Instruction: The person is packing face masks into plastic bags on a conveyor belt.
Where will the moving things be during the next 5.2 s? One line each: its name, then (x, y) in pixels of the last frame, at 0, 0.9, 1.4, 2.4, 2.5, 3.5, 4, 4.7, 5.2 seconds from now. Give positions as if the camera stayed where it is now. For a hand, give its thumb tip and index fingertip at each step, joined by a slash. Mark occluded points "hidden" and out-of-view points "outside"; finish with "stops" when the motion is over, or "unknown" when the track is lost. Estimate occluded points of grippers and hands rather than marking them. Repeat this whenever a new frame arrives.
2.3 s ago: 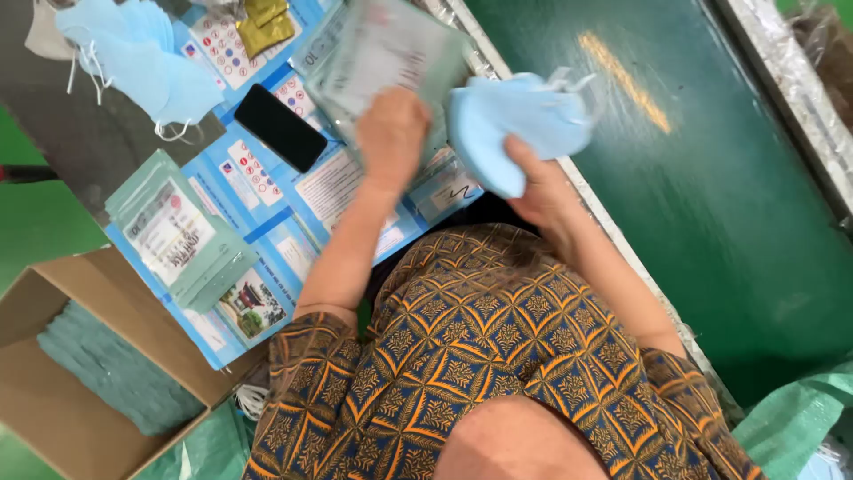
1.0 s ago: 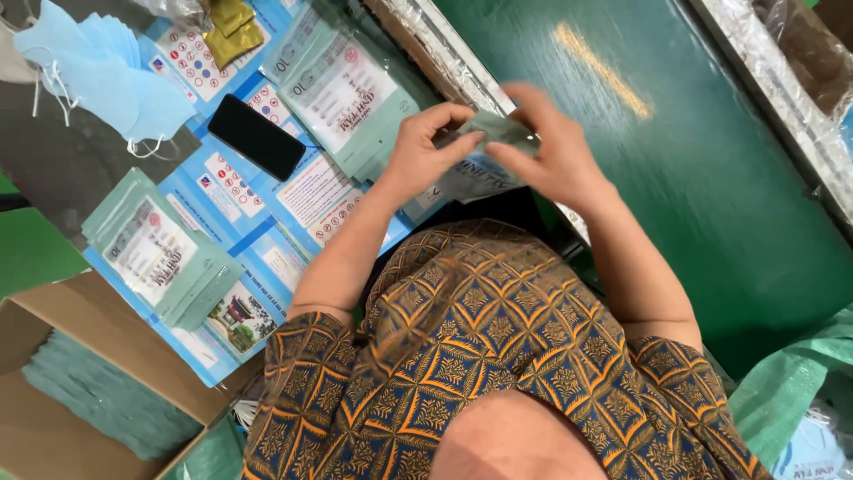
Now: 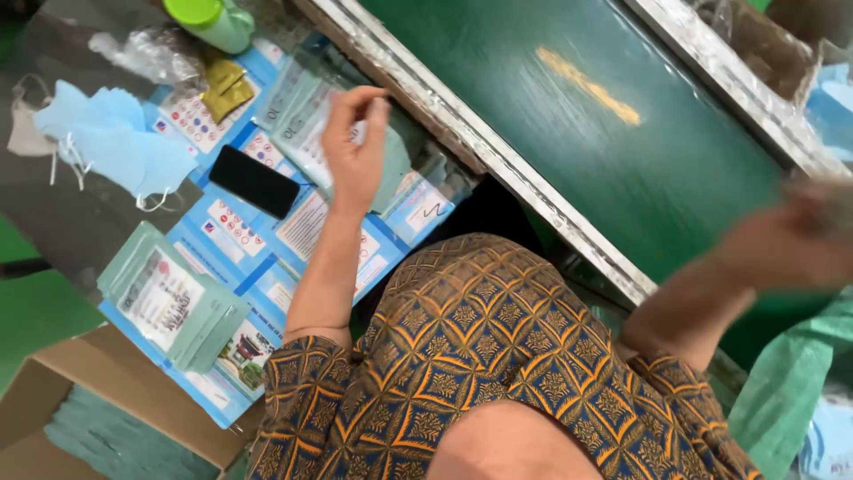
stack of blue face masks: hidden outside outside outside outside outside outside outside (466, 76)
left hand: (383, 103)/(382, 96) (474, 143)/(474, 122) (462, 151)/(468, 132) (461, 149)/(470, 129) (462, 148)/(470, 129) (465, 150)/(474, 132) (468, 141)/(463, 111) outside (492, 153)/(518, 125)
right hand: (832, 209)/(819, 198) (469, 171)/(468, 154) (466, 179)/(462, 155) (467, 174)/(465, 151) (469, 174)/(465, 150) (472, 176)/(468, 152) (496, 149)/(492, 141) (512, 134)/(507, 125) (514, 141)/(520, 100)

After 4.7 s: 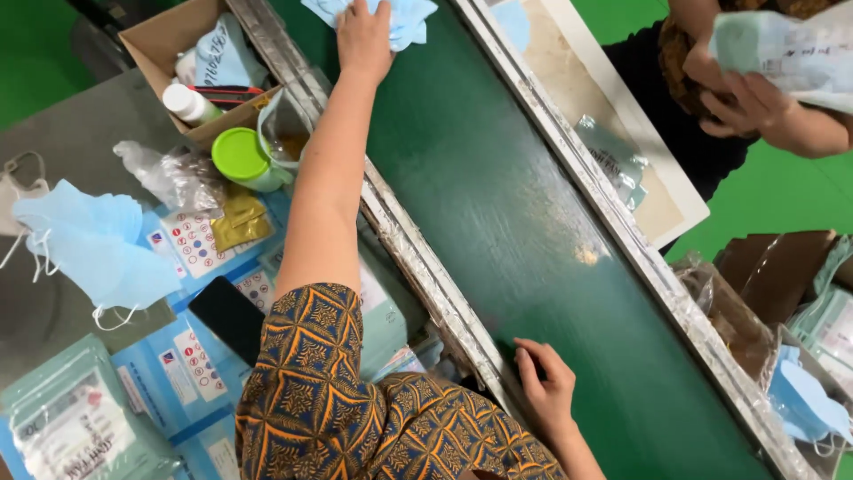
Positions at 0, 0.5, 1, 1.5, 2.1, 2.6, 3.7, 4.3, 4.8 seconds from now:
stack of blue face masks: (384, 16) (566, 415) (597, 466) (591, 466) (524, 455) (456, 428) outside outside outside
green printed plastic bag: (373, 313) (373, 313) (373, 313) (373, 313) (326, 306) (372, 324) (423, 435) (428, 420) (440, 437)
left hand: (390, 41)/outside (510, 376)/(540, 365) (515, 371)/(533, 318) (502, 369)/(515, 351) (326, 341)/(332, 325) (376, 354)/(373, 348) (428, 412)/(431, 382) (426, 386)/(428, 376) (427, 396)/(433, 383)
right hand: (521, 351)/(518, 342) (523, 357)/(539, 334) (521, 386)/(565, 352) (513, 396)/(558, 362) (504, 396)/(509, 371) (447, 384)/(443, 356) (443, 412)/(443, 398) (439, 394)/(446, 386) (469, 430)/(479, 390)

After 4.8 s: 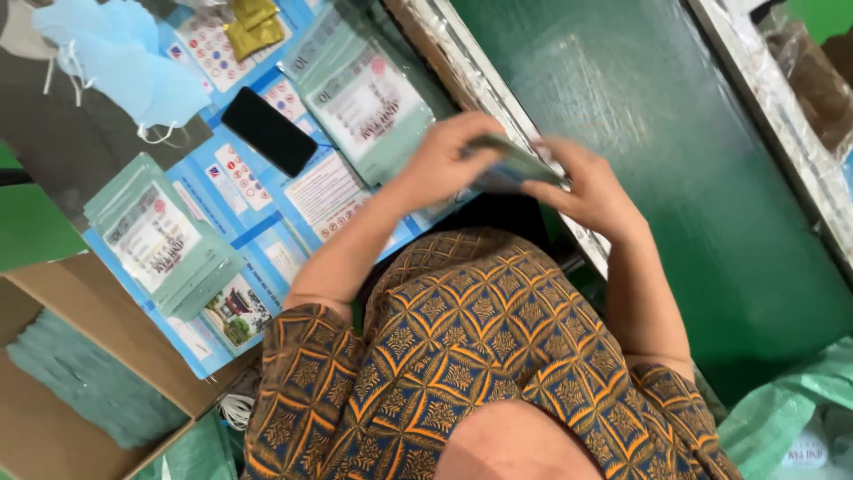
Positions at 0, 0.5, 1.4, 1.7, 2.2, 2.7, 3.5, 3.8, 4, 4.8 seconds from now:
left hand: (489, 148)/(495, 132) (491, 146)/(494, 134) (496, 198)/(490, 191) (497, 198)/(486, 194) (498, 198)/(488, 194) (499, 196)/(487, 195) (500, 196)/(489, 193) (500, 195)/(489, 192) (500, 195)/(489, 192) (459, 94)/(446, 72)
right hand: (538, 181)/(548, 137) outside/(837, 266) (507, 154)/(504, 145) (508, 158)/(506, 148) (510, 161)/(507, 151) (511, 164)/(508, 153) (511, 162)/(509, 152) (512, 161)/(509, 152) (512, 161)/(510, 151) (544, 135)/(543, 127)

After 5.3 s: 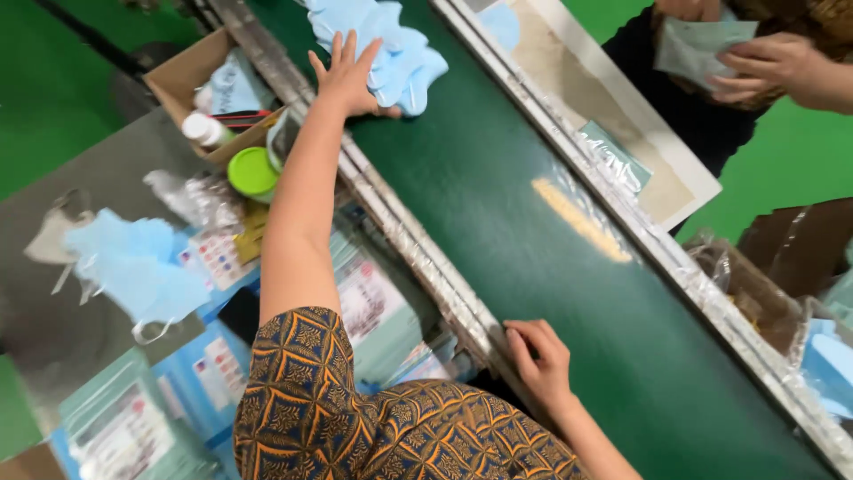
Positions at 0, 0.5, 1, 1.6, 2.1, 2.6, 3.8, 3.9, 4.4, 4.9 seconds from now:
stack of blue face masks: (384, 53) (487, 190) (539, 332) (572, 342) (562, 358) (573, 353) (490, 339) (483, 349) (450, 388) (437, 390)
green printed plastic bag: (367, 304) (367, 304) (367, 304) (367, 304) (367, 304) (350, 298) (450, 364) (460, 376) (435, 393) (438, 378)
left hand: (395, 116)/(377, 38) (469, 202)/(488, 195) (499, 342)/(506, 260) (527, 366)/(547, 296) (508, 351)/(534, 334) (360, 331)/(362, 319) (427, 336)/(409, 300) (429, 339)/(421, 325) (435, 346)/(436, 344) (447, 359)/(441, 350)
right hand: (513, 332)/(510, 324) (524, 328)/(563, 292) (526, 368)/(544, 331) (528, 362)/(581, 318) (534, 357)/(559, 317) (561, 356)/(558, 335) (486, 353)/(483, 331) (487, 369)/(480, 354) (472, 392)/(462, 369) (468, 390)/(469, 380)

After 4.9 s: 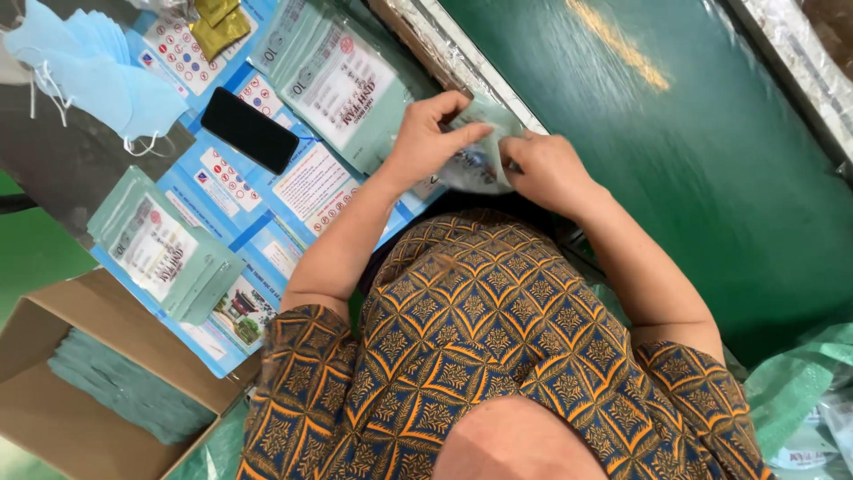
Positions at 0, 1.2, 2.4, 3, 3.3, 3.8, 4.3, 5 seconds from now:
stack of blue face masks: (473, 163) (693, 75) hidden hidden hidden hidden hidden hidden
green printed plastic bag: (473, 149) (688, 52) hidden hidden hidden hidden hidden hidden
left hand: (483, 132)/(475, 124) (406, 64)/(407, 52) (493, 95)/(502, 77) (494, 95)/(503, 75) (495, 93)/(503, 75) (498, 96)/(505, 75) (499, 98)/(507, 76) outside
right hand: (509, 170)/(510, 159) (624, 128)/(621, 136) (511, 113)/(510, 102) (510, 115)/(512, 95) (497, 128)/(504, 94) (506, 123)/(511, 115) (504, 125)/(509, 112) (511, 122)/(519, 105)

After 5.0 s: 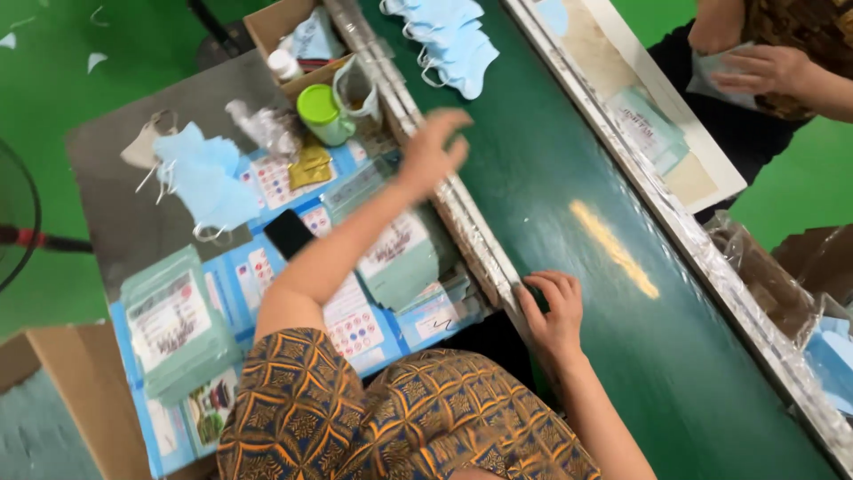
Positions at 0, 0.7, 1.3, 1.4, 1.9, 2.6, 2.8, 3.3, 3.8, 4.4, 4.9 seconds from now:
stack of blue face masks: (450, 40) (468, 49) (546, 235) (549, 284) (569, 254) (564, 279) (555, 315) (567, 269) (460, 261) (496, 256) (456, 309)
green printed plastic bag: (393, 247) (393, 247) (393, 247) (393, 247) (393, 247) (393, 247) (393, 247) (368, 232) (404, 219) (466, 285) (456, 305)
left hand: (460, 142)/(465, 119) (482, 113)/(470, 45) (519, 232)/(540, 234) (518, 266)/(546, 260) (529, 286)/(538, 212) (530, 286)/(553, 257) (495, 298)/(531, 289) (369, 277)/(373, 269) (405, 251)/(403, 248) (447, 254)/(446, 249) (463, 297)/(466, 284)
right hand: (521, 291)/(528, 281) (524, 288)/(532, 275) (554, 278)/(575, 254) (551, 289)/(557, 270) (553, 280)/(563, 269) (539, 295)/(563, 269) (538, 305)/(538, 286) (557, 278)/(548, 270) (464, 272)/(452, 259) (500, 280)/(498, 266) (473, 320)/(470, 306)

